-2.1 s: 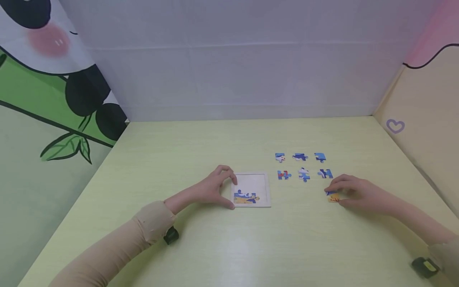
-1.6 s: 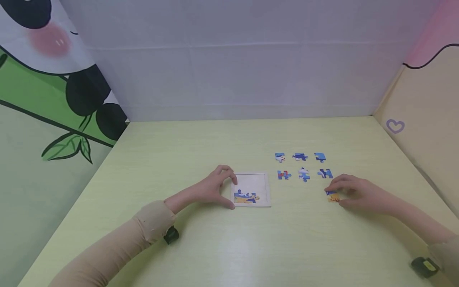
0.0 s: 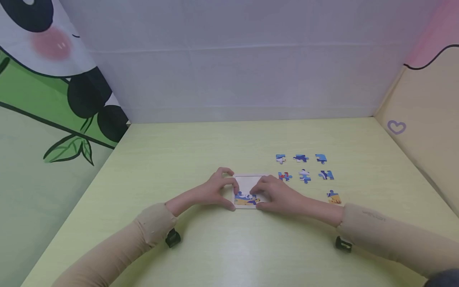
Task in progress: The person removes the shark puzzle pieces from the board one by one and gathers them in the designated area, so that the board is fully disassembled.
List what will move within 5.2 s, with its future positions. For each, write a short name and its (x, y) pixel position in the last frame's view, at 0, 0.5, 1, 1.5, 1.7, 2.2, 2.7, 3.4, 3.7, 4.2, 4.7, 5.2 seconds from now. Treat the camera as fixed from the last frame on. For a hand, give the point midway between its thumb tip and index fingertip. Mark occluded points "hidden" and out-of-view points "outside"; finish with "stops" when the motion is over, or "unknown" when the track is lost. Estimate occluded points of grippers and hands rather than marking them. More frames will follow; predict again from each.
blue, white and yellow edge puzzle piece: (251, 200) (251, 200) (251, 200) (252, 199) (257, 197) (285, 193) (308, 195) (311, 198) stops
right hand: (246, 200) (246, 201) (245, 200) (246, 199) (252, 197) (280, 193) (302, 195) (305, 198) (306, 199) (306, 199) (306, 199) (301, 198)

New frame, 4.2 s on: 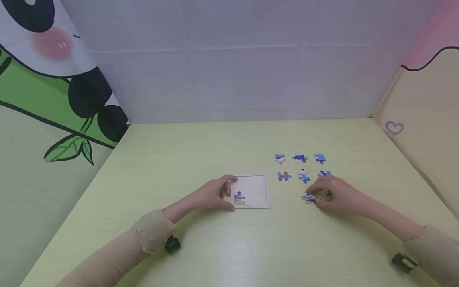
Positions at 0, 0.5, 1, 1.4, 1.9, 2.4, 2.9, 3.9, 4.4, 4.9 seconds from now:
blue and sandy yellow corner puzzle piece: (240, 199) (240, 199) (240, 199) (240, 199) (240, 199) (240, 199) (240, 198) (261, 199) (280, 196) (286, 199)
right hand: (305, 199) (305, 199) (300, 197) (280, 187) (250, 191) (236, 198) (234, 198) (254, 198) (274, 195) (279, 198)

